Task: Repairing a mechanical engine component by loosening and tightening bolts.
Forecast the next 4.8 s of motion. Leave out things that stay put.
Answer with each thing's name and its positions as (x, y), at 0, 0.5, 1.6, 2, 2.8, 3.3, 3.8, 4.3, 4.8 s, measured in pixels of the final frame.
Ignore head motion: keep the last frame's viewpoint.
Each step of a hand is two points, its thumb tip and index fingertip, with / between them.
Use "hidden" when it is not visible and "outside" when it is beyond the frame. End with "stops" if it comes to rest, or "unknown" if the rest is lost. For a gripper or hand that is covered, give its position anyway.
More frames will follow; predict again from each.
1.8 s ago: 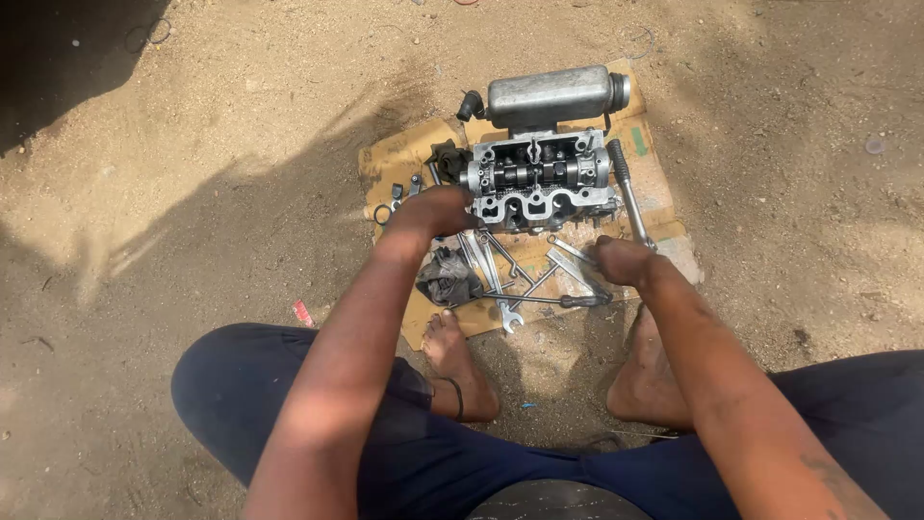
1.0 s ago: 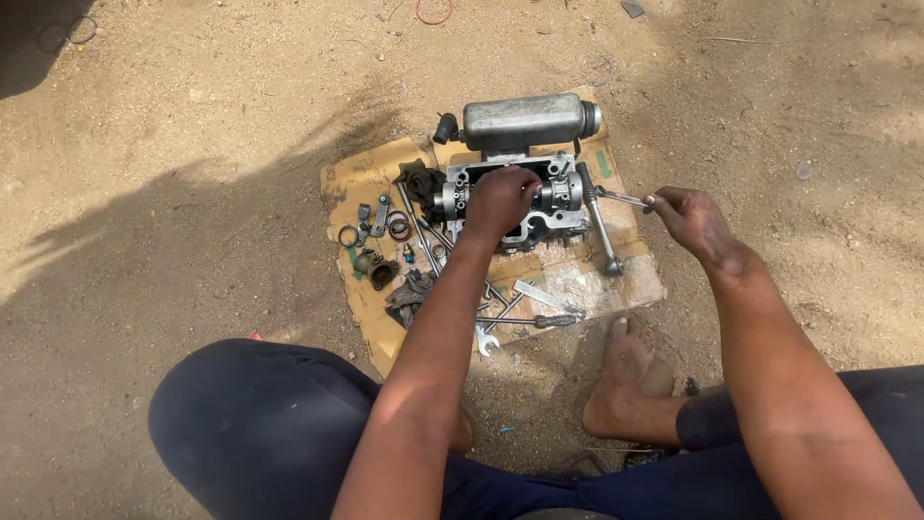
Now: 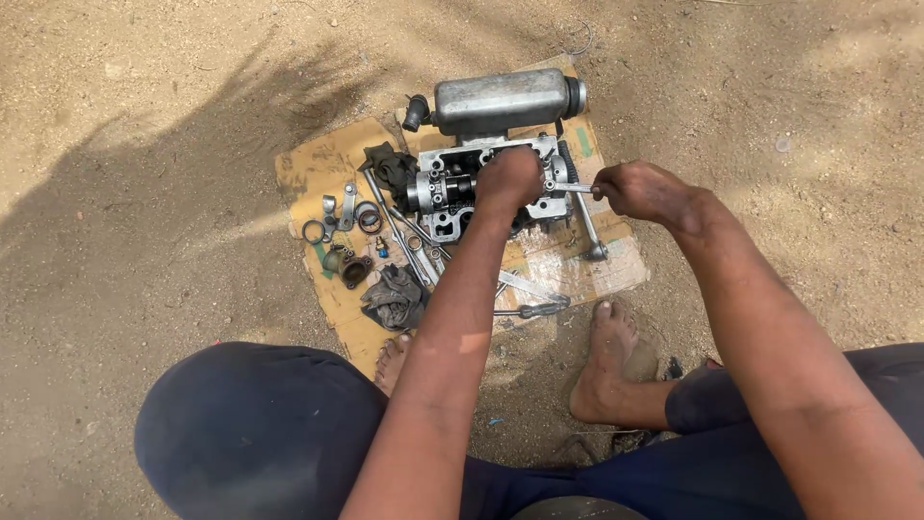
silver combination wrench: (577, 188) (575, 185) (581, 127) (577, 133) (574, 153) (577, 162) (565, 138) (573, 171) (566, 133)
left hand: (531, 183)/(533, 181) (536, 158)/(539, 157) (539, 159)/(533, 156) (550, 163)/(536, 158) (538, 176)/(540, 134) (541, 167)/(542, 139) stops
right hand: (596, 188)/(598, 193) (585, 194)/(593, 198) (600, 123)/(605, 129) (592, 126)/(602, 122) (590, 153)/(597, 154) (592, 167)/(590, 162) (587, 119)/(582, 116) (587, 185)/(585, 183) (590, 115)/(592, 118)

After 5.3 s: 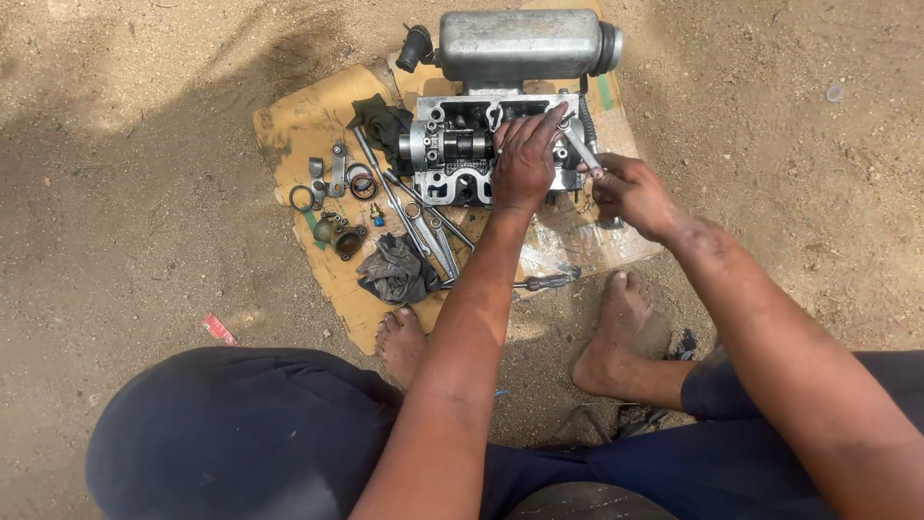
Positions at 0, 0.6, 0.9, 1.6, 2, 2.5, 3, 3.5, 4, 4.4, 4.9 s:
silver combination wrench: (583, 150) (583, 102) (584, 111) (589, 145) (582, 108) (591, 143) (592, 120) (584, 111) (573, 166) (592, 151) (602, 112)
right hand: (597, 173)/(591, 175) (601, 75)/(615, 79) (611, 91)/(614, 83) (591, 166)/(595, 146) (605, 83)/(604, 76) (599, 167)/(610, 157) (615, 114)/(621, 110) (607, 95)/(612, 88) (574, 211)/(580, 168) (618, 172)/(606, 164) (620, 84)/(615, 78)

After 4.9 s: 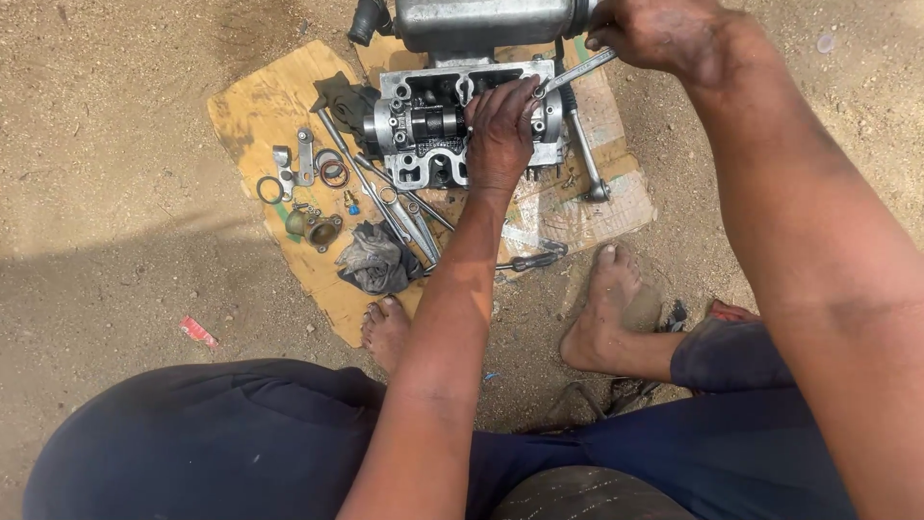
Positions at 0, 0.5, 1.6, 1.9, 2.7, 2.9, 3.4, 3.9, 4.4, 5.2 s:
silver combination wrench: (579, 71) (558, 134) (573, 114) (571, 114) (571, 82) (566, 84) (570, 82) (573, 90) (568, 71) (572, 79)
left hand: (533, 104)/(536, 79) (535, 107)/(547, 71) (540, 106)/(543, 78) (537, 107)/(542, 73) (541, 108)/(540, 80) (539, 112)/(540, 80) (559, 172)/(533, 65) (559, 171)/(536, 61) (569, 161)/(546, 66) (569, 159)/(540, 60)
right hand: (595, 39)/(590, 32) (562, 155)/(546, 134) (591, 132)/(589, 129) (599, 138)/(590, 124) (598, 74)/(615, 67) (583, 81)/(609, 73) (587, 83)/(614, 74) (590, 94)/(610, 96) (586, 62)/(597, 51) (602, 64)/(601, 62)

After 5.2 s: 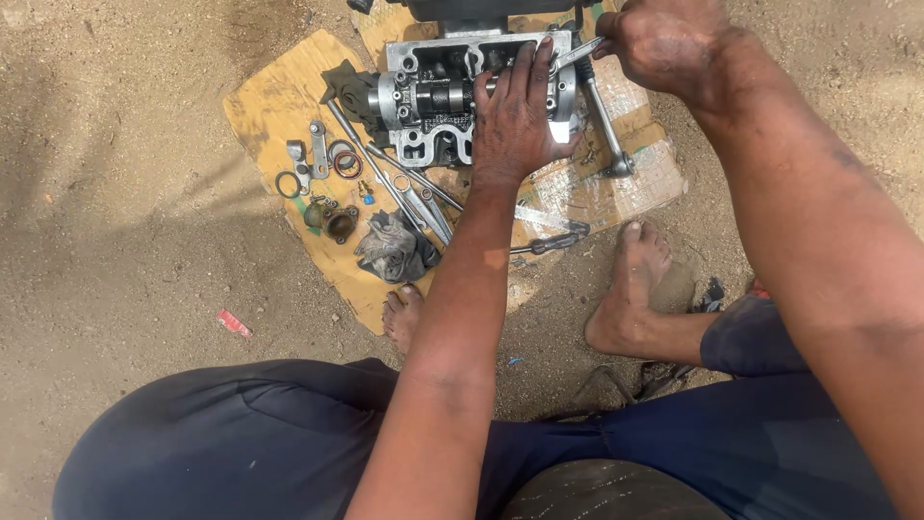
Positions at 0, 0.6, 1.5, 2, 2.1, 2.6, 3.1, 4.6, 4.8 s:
silver combination wrench: (580, 52) (586, 37) (582, 87) (586, 85) (589, 84) (589, 86) (579, 71) (501, 160) (473, 183)
crumpled grey rag: (394, 248) (394, 248) (394, 248) (394, 248) (394, 248) (394, 248) (394, 248) (384, 132) (361, 141)
left hand: (581, 139)/(542, 37) (585, 156)/(534, 35) (579, 126)/(554, 87) (575, 162)/(573, 60) (579, 153)/(571, 58) (574, 140)/(573, 51) (587, 172)/(565, 86) (369, 126)/(369, 89) (282, 147)/(308, 95)
right hand: (612, 33)/(612, 31) (608, 35)/(615, 8) (608, 83)/(616, 66) (607, 86)/(623, 70) (606, 90)/(625, 69) (608, 87)/(625, 82) (608, 62)/(628, 42) (494, 188)/(482, 124) (484, 216)/(454, 113)

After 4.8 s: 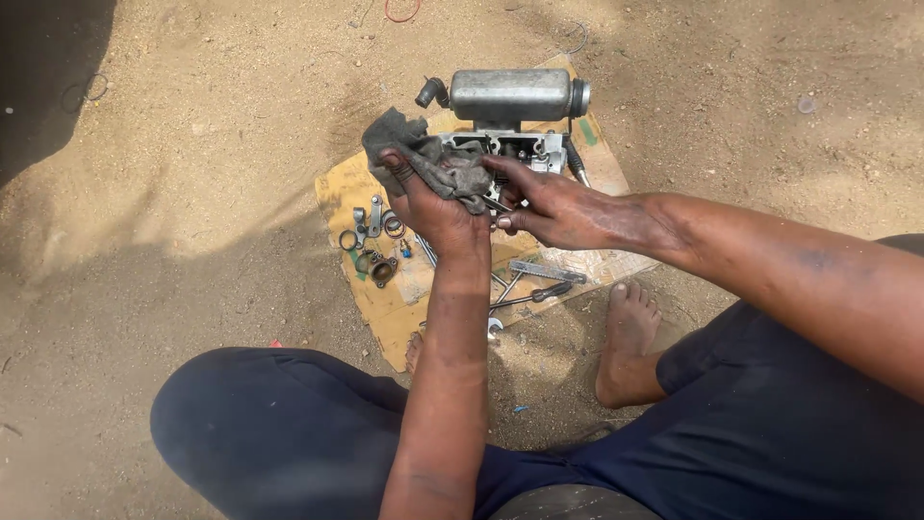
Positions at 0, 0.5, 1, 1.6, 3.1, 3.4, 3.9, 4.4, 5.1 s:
silver combination wrench: (495, 204) (478, 106) (486, 138) (486, 155) (530, 89) (538, 116) (594, 205) (571, 209) (554, 140)
engine cylinder head with manifold: (505, 139) (505, 139) (505, 139) (505, 139) (505, 139) (505, 139) (491, 165) (503, 162) (489, 168)
crumpled grey rag: (430, 160) (473, 150) (491, 140) (528, 161) (409, 289) (421, 286) stops
left hand: (384, 159)/(398, 140) (423, 147)/(454, 112) (493, 144)/(496, 129) (496, 147)/(519, 113) (417, 267)/(396, 263) (420, 240)/(388, 230) (420, 178)/(412, 168) (428, 168)/(424, 161) (430, 199)/(422, 201)
right hand: (502, 226)/(485, 159) (527, 127)/(496, 105) (519, 167)/(491, 102) (521, 145)/(507, 133) (547, 126)/(545, 131) (561, 151)/(565, 164) (551, 228)/(572, 207) (546, 220)/(555, 206) (548, 158)/(553, 160)

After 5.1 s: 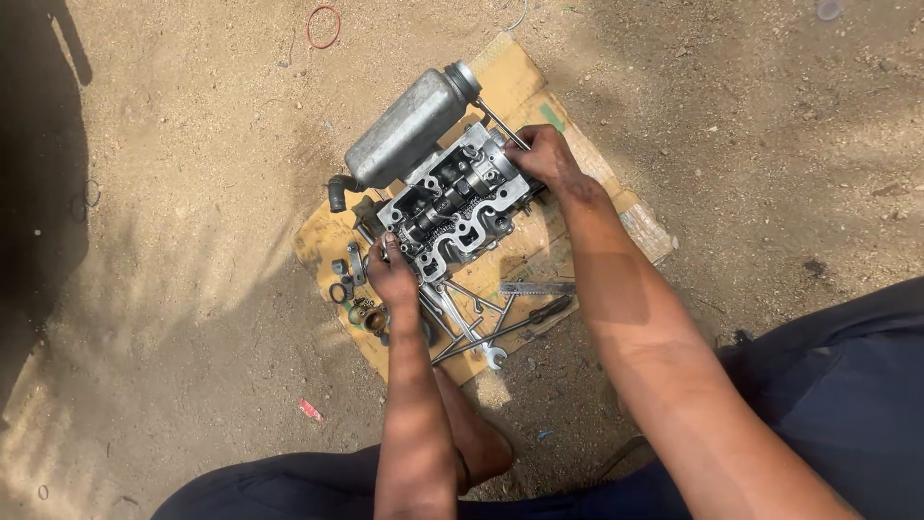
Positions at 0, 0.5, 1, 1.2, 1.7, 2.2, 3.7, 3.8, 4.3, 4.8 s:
silver combination wrench: (502, 124) (497, 128) (503, 121) (530, 107) (553, 115) (447, 214) (444, 226) (444, 223) (446, 200) (456, 190)
engine cylinder head with manifold: (437, 183) (440, 180) (438, 176) (437, 175) (428, 169) (442, 177) (456, 146) stops
left hand: (388, 235)/(385, 236) (387, 234)/(387, 232) (389, 233)/(389, 230) (386, 232)/(386, 229) (376, 242)/(375, 228) (391, 227)/(386, 217) (434, 197)/(426, 193) (437, 197)/(431, 195) (436, 193)/(429, 195) (420, 208)/(403, 203)
right hand: (502, 147)/(510, 145) (510, 151)/(517, 143) (515, 151)/(510, 154) (532, 142)/(525, 146) (568, 132)/(559, 143) (464, 227)/(471, 229) (456, 242)/(464, 235) (460, 238)/(469, 228) (464, 189)/(480, 187) (476, 191)/(493, 181)

